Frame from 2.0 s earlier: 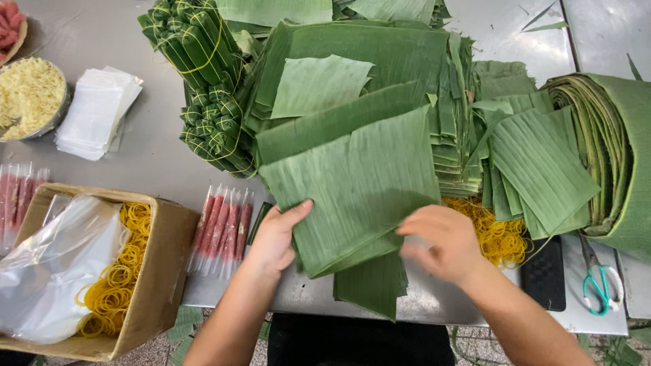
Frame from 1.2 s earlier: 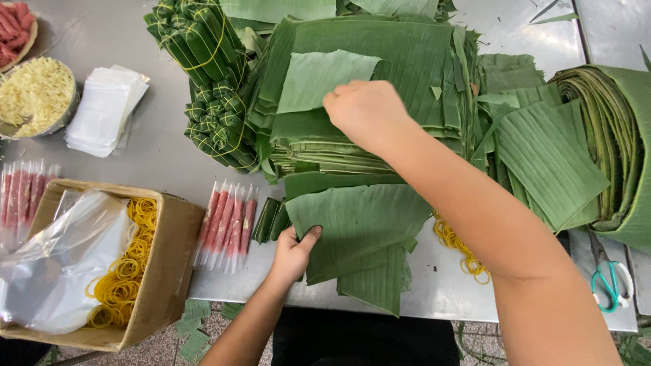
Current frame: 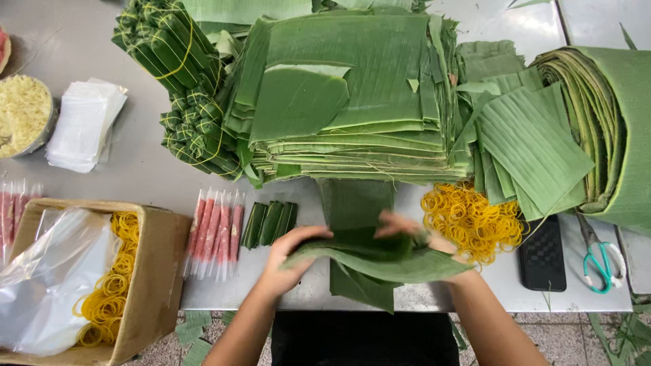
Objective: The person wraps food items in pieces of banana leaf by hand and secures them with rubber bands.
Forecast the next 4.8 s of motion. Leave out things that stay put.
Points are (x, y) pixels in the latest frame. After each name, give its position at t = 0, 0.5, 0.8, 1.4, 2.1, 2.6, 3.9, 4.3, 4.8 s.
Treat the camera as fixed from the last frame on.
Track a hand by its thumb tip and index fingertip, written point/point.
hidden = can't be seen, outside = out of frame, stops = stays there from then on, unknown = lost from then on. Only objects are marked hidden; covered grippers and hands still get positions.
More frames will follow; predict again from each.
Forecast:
bunch of banana leaf pieces: (374, 260) (183, 235) (335, 179) (252, 161) (301, 193) (294, 202) (361, 272) (364, 224) (363, 216)
small stack of torn banana leaf pieces: hidden hidden hidden (479, 198) (427, 136) (394, 96) stops
pink meat stick in plastic: (236, 232) (236, 232) (236, 232) (236, 232) (236, 232) (236, 232) (236, 232) (236, 232) (241, 214)
left hand: (319, 256)/(325, 232) (235, 229)/(252, 214) (283, 197)/(295, 184) (257, 179)/(246, 160) (304, 208)/(313, 185) (299, 209)/(315, 197) (368, 281)/(370, 271) (276, 227)/(270, 216) (238, 212)/(226, 206)
right hand: (403, 244)/(389, 213) (474, 147)/(489, 117) (372, 171)/(366, 138) (433, 219)/(413, 188) (360, 194)/(366, 176) (415, 91)/(431, 60) (357, 259)/(371, 255) (378, 247)/(368, 232) (351, 266)/(346, 241)

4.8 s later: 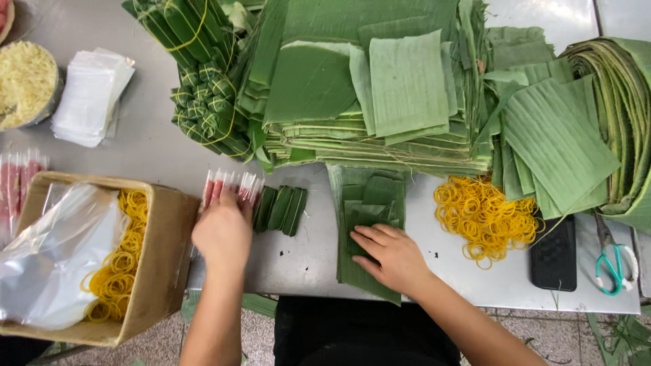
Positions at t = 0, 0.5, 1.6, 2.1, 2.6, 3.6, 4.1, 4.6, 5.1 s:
pink meat stick in plastic: (247, 203) (368, 234) hidden hidden hidden hidden hidden hidden hidden
banana leaf wrap: (366, 249) (366, 249) (366, 249) (376, 230) (378, 236) (374, 212) (372, 188) (371, 200) (372, 238)
left hand: (243, 200)/(231, 193) (340, 228)/(349, 232) (365, 229)/(363, 215) (366, 296)/(366, 279) (372, 241)/(368, 225) (367, 222)/(362, 208) (368, 203)/(362, 185) (368, 210)/(363, 186) (369, 238)/(375, 225)
right hand: (357, 259)/(353, 233) (392, 237)/(391, 248) (378, 232)/(380, 216) (376, 230)/(375, 212) (392, 237)/(391, 226) (378, 226)/(379, 211) (385, 207)/(378, 189) (386, 210)/(382, 185) (379, 280)/(374, 228)

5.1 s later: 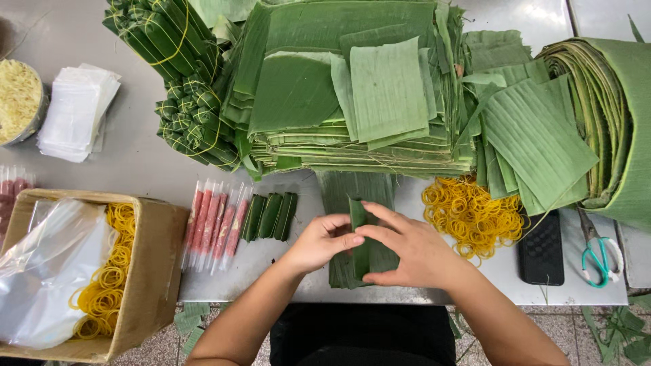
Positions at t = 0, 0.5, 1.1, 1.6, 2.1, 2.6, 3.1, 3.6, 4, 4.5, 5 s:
banana leaf wrap: (360, 239) (379, 233) (380, 256) (367, 251) (387, 261) (405, 268) (384, 242) (361, 233) (358, 219) (340, 217) (373, 220)
yellow rubber band: hidden hidden hidden hidden hidden hidden hidden (383, 232) (363, 243) (374, 243) (371, 228)
left hand: (359, 238)/(365, 226) (370, 272)/(374, 206) (372, 259)/(390, 229) (352, 245)/(394, 239) (374, 291)/(390, 229) (403, 300)/(402, 228) (385, 278)/(375, 209) (354, 272)/(376, 206) (362, 254)/(345, 186) (363, 237)/(317, 179) (383, 255)/(364, 185)
right hand: (368, 280)/(361, 229) (376, 259)/(384, 206) (373, 264)/(371, 245) (362, 256)/(361, 243) (391, 233)/(381, 230) (400, 232)/(392, 230) (467, 199)/(470, 194) (391, 225)/(387, 227) (374, 268)/(375, 267) (425, 278)/(420, 270) (387, 254)/(369, 228)

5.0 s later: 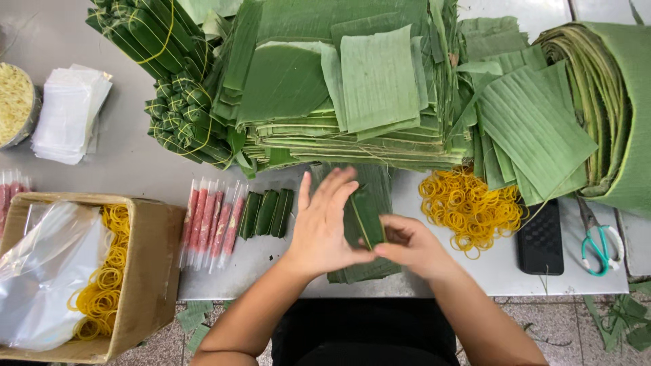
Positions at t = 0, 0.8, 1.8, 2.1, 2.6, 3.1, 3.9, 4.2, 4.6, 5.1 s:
small stack of torn banana leaf pieces: (379, 79) (379, 79) (267, 206) (287, 218) (324, 247) (334, 228) (367, 221) (347, 221) (374, 243) (361, 257)
dark green banana leaf piece: (283, 82) (283, 82) (272, 87) (278, 94) (285, 150) (348, 217) (369, 229) hidden hidden hidden
banana leaf wrap: (366, 218) (277, 244) hidden hidden (265, 225) stops
yellow rubber band: (364, 226) (283, 242) hidden hidden hidden (277, 225) stops
left hand: (378, 252)/(355, 182) (287, 273)/(283, 209) (255, 217)/(264, 197) (278, 237)/(295, 217) (292, 213)/(316, 206) (339, 254)/(345, 217) (349, 219)/(354, 210) (332, 213)/(350, 211) (364, 276)/(387, 258) (366, 243)/(370, 241)
right hand: (381, 252)/(364, 226) (367, 199)/(373, 189) (279, 138)/(284, 88) (291, 146)/(302, 118) (346, 184)/(336, 176) (387, 249)/(365, 236) (373, 239)/(368, 228) (376, 268)/(380, 255) (377, 229)/(375, 199) (363, 259)/(365, 237)

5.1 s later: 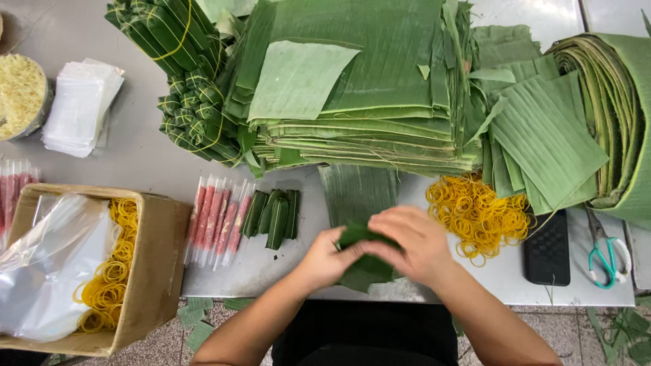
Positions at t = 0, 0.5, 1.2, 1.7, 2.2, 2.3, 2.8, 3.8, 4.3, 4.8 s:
small stack of torn banana leaf pieces: (364, 256) (362, 226) (364, 207) (368, 204) (368, 204) (367, 206) (367, 198) hidden hidden hidden
pink meat stick in plastic: (238, 224) (238, 224) (234, 201) (361, 220) (364, 221) (364, 222) hidden hidden hidden hidden
banana leaf wrap: (360, 201) (360, 201) (360, 201) (360, 201) (360, 201) (360, 201) (360, 201) (368, 223) (373, 224) (375, 223)
left hand: (370, 243)/(373, 241) (304, 232)/(298, 220) (238, 201)/(228, 203) (340, 216)/(349, 212) (348, 222)/(339, 224) (357, 231)/(350, 220) (362, 215)/(359, 204) (363, 280)/(369, 260) (361, 232)/(359, 216) (365, 237)/(362, 224)
right hand: (366, 259)/(369, 237) (372, 241)/(361, 225) (356, 245)/(350, 224) (377, 233)/(371, 228) (377, 224)/(387, 223) (372, 235)/(375, 223) (372, 224)/(370, 207) (380, 245)/(374, 229) (376, 237)/(374, 220) (374, 238)/(373, 222)

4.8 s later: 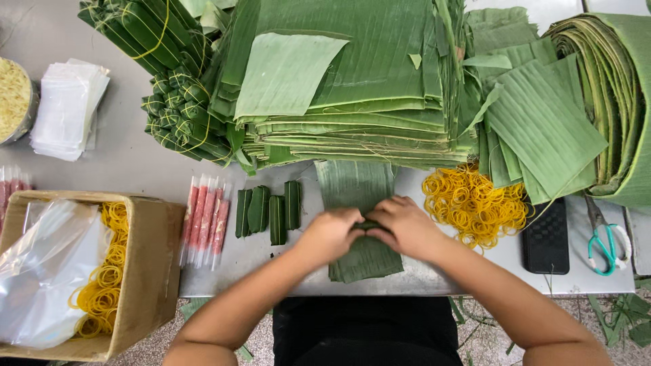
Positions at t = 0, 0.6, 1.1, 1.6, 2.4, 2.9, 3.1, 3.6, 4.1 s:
banana leaf wrap: (366, 224) (359, 202) (356, 198) (350, 200) (365, 238) (366, 234) (374, 248) (371, 243) (391, 242)
left hand: (362, 233)/(359, 221) (356, 211)/(354, 199) (354, 203)/(352, 188) (355, 205)/(349, 183) (364, 246)/(371, 204) (365, 249)/(367, 200) (361, 248)/(385, 216) (364, 235)/(379, 208) (366, 268)/(389, 214)
right hand: (371, 235)/(370, 218) (365, 213)/(364, 196) (369, 205)/(363, 188) (365, 205)/(365, 180) (370, 267)/(378, 219) (366, 256)/(361, 218) (368, 253)/(363, 234) (368, 247)/(364, 220) (395, 228)/(383, 218)

